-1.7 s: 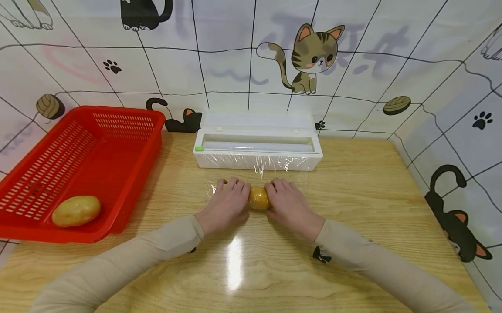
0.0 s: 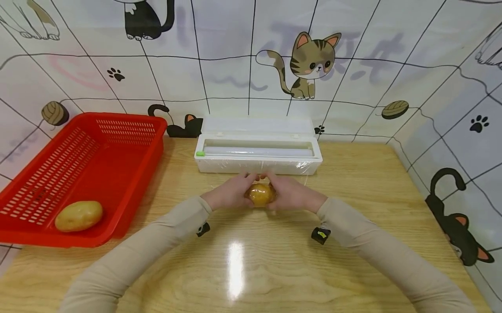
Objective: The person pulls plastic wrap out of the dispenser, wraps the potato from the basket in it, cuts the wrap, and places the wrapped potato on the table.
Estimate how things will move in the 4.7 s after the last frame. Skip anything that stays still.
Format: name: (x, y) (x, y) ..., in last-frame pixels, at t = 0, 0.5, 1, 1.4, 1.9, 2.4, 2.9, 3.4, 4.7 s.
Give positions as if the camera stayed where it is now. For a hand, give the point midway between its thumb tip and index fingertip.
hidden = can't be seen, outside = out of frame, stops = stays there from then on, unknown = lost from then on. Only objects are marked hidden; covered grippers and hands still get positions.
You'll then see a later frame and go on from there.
yellow-brown potato: (261, 194) (260, 190) (259, 186) (256, 183) stops
clear plastic wrap sheet: (259, 177) (258, 176) (255, 177) (251, 177) (253, 174) (253, 174) (235, 179) (242, 183) (242, 183)
left hand: (260, 194) (259, 189) (260, 183) (260, 180) (258, 180) (255, 176) (211, 154) (208, 155) (206, 157)
right hand: (266, 193) (266, 191) (267, 183) (262, 184) (262, 183) (265, 181) (266, 178) (258, 173) (207, 154)

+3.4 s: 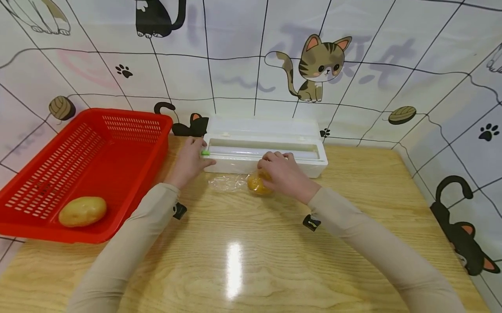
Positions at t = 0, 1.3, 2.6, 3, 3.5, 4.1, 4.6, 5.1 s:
clear plastic wrap sheet: (247, 181) (247, 181) (247, 181) (247, 181) (247, 181) (247, 181) (247, 181) (272, 178)
right hand: (263, 174) (212, 154) (255, 158) (270, 159) (304, 162) (328, 164) (302, 166) (286, 163)

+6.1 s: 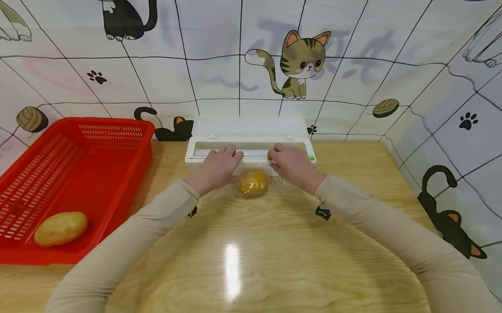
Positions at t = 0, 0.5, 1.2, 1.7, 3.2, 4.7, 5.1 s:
yellow-brown potato: (253, 183) (253, 183) (251, 183) (250, 183) (250, 182) (250, 189) (252, 195)
clear plastic wrap sheet: (252, 177) (252, 178) (251, 179) (250, 178) (250, 179) (250, 186) (254, 193)
left hand: (243, 171) (247, 177) (247, 175) (245, 177) (243, 181) (237, 181) (251, 196)
right hand: (274, 164) (270, 170) (269, 182) (267, 182) (267, 184) (274, 189) (274, 195)

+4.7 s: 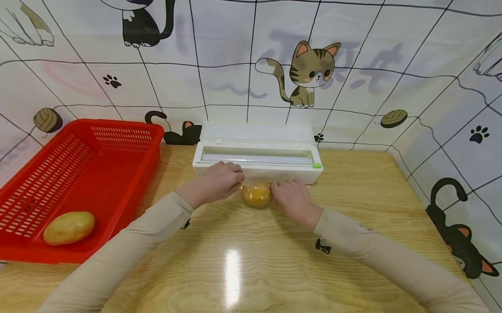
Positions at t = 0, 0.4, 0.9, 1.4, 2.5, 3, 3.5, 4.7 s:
clear plastic wrap sheet: (256, 191) (260, 198) (264, 200) (268, 201) (263, 195) (257, 195) (258, 197) (253, 205)
left hand: (244, 186) (257, 201) (257, 199) (257, 197) (254, 196) (254, 196) (256, 198) (258, 205)
right hand: (280, 195) (281, 201) (284, 209) (279, 204) (276, 191) (279, 190) (282, 205) (276, 191)

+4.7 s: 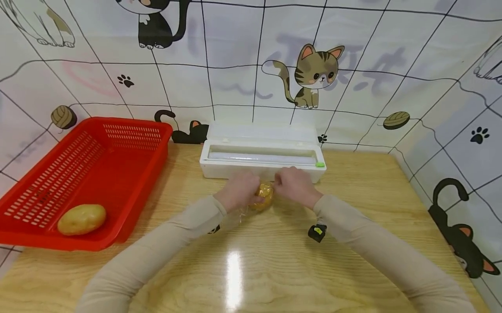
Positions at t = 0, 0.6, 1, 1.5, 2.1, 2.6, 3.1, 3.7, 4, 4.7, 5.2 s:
clear plastic wrap sheet: (258, 202) (259, 218) (260, 220) (261, 219) (260, 219) (261, 224) (266, 215) (269, 209) (273, 202) (260, 193) (263, 200)
left hand: (263, 202) (267, 208) (265, 209) (262, 206) (267, 196) (265, 194) (262, 195) (267, 191) (261, 191) (255, 183) (259, 187)
right hand: (280, 188) (275, 183) (272, 187) (269, 190) (269, 194) (269, 202) (273, 221) (284, 222) (289, 208) (278, 198) (274, 209)

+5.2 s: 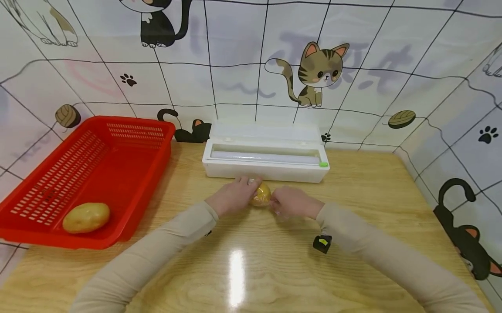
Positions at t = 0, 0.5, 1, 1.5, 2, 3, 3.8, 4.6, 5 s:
right hand: (277, 209) (279, 206) (276, 199) (280, 199) (278, 197) (278, 197) (271, 192) (272, 192) (266, 193)

